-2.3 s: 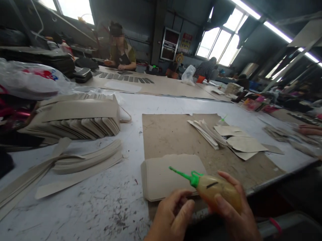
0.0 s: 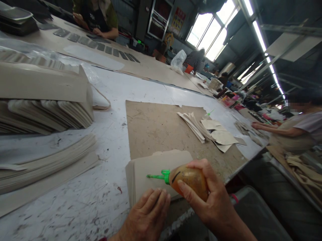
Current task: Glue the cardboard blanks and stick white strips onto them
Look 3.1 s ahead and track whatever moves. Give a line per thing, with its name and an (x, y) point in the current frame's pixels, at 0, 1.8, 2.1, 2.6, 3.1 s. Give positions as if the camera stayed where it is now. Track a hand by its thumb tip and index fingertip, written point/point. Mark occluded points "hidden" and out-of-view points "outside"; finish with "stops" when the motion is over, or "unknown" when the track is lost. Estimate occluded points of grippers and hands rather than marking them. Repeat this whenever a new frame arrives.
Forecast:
glue bottle with green nozzle: (187, 181) (240, 192) (229, 184) (223, 177) (237, 188)
right hand: (183, 180)/(187, 171) (242, 183)/(242, 181) (228, 178)/(231, 176) (220, 172)/(224, 168) (237, 182)/(237, 177)

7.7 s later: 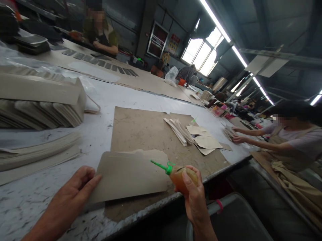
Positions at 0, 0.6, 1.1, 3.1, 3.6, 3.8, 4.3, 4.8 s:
glue bottle with green nozzle: (183, 178) (145, 168) (158, 181) (191, 185) (180, 177) (176, 174) (166, 167) (143, 167)
grey cardboard blank: (132, 175) (126, 181) (127, 179) (123, 143) (129, 121) (131, 119) (134, 115) (134, 115)
left hand: (102, 174)/(93, 182) (99, 179)/(96, 181) (99, 176)/(94, 180) (105, 139)/(94, 140) (114, 113)/(112, 116) unknown
right hand: (183, 171)/(186, 168) (143, 166)/(151, 159) (156, 177)/(164, 169) (195, 176)/(193, 174) unknown

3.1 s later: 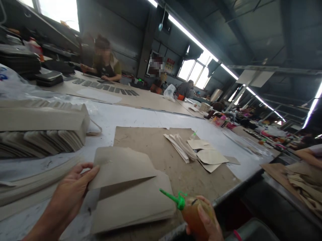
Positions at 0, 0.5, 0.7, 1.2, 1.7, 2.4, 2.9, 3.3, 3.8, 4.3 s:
glue bottle with green nozzle: (196, 214) (183, 205) (178, 201) (167, 193) (142, 195) (139, 198) (153, 198) (192, 204) (193, 201) (190, 205)
grey cardboard blank: (122, 167) (130, 140) (132, 138) (135, 134) stops
left hand: (104, 166)/(93, 166) (115, 134)/(113, 137) unknown

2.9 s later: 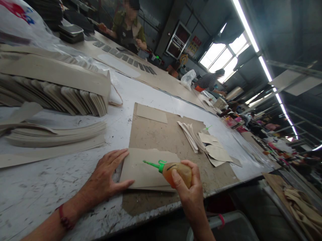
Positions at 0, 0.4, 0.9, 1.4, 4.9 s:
glue bottle with green nozzle: (177, 174) (208, 188) (207, 186) (205, 188) (192, 177)
left hand: (131, 177)/(128, 152) (130, 179)/(131, 153) (130, 179)/(131, 154) (131, 180)/(131, 155) (124, 167)/(115, 174)
right hand: (175, 170)/(181, 165) (209, 182)/(212, 180) (205, 181)/(210, 179) (203, 183)/(208, 180) (202, 171)/(197, 171)

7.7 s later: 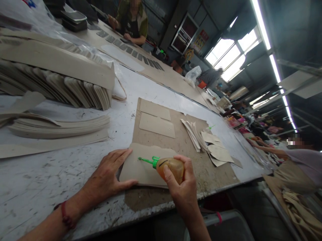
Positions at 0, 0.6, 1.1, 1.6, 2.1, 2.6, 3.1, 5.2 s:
glue bottle with green nozzle: (170, 169) (199, 184) (207, 188) (206, 182) (209, 191) (170, 172) (181, 174) (194, 186)
grey cardboard blank: (149, 167) (149, 167) (149, 167) (149, 167) (149, 167) (149, 167) (149, 167) (150, 175)
right hand: (166, 167)/(173, 160) (201, 177)/(204, 174) (207, 183)/(211, 181) (204, 179)/(208, 175) (211, 186)/(212, 180) (167, 170)/(173, 162) (179, 171)/(184, 165) (205, 181)/(199, 179)

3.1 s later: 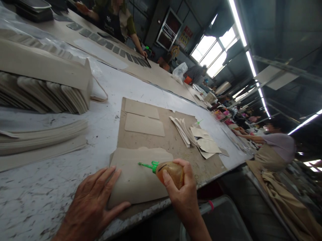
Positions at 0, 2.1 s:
glue bottle with green nozzle: (169, 174) (184, 184)
left hand: (125, 198)/(119, 172) (110, 186)/(100, 191)
right hand: (166, 172)/(172, 164) (194, 177)/(188, 176)

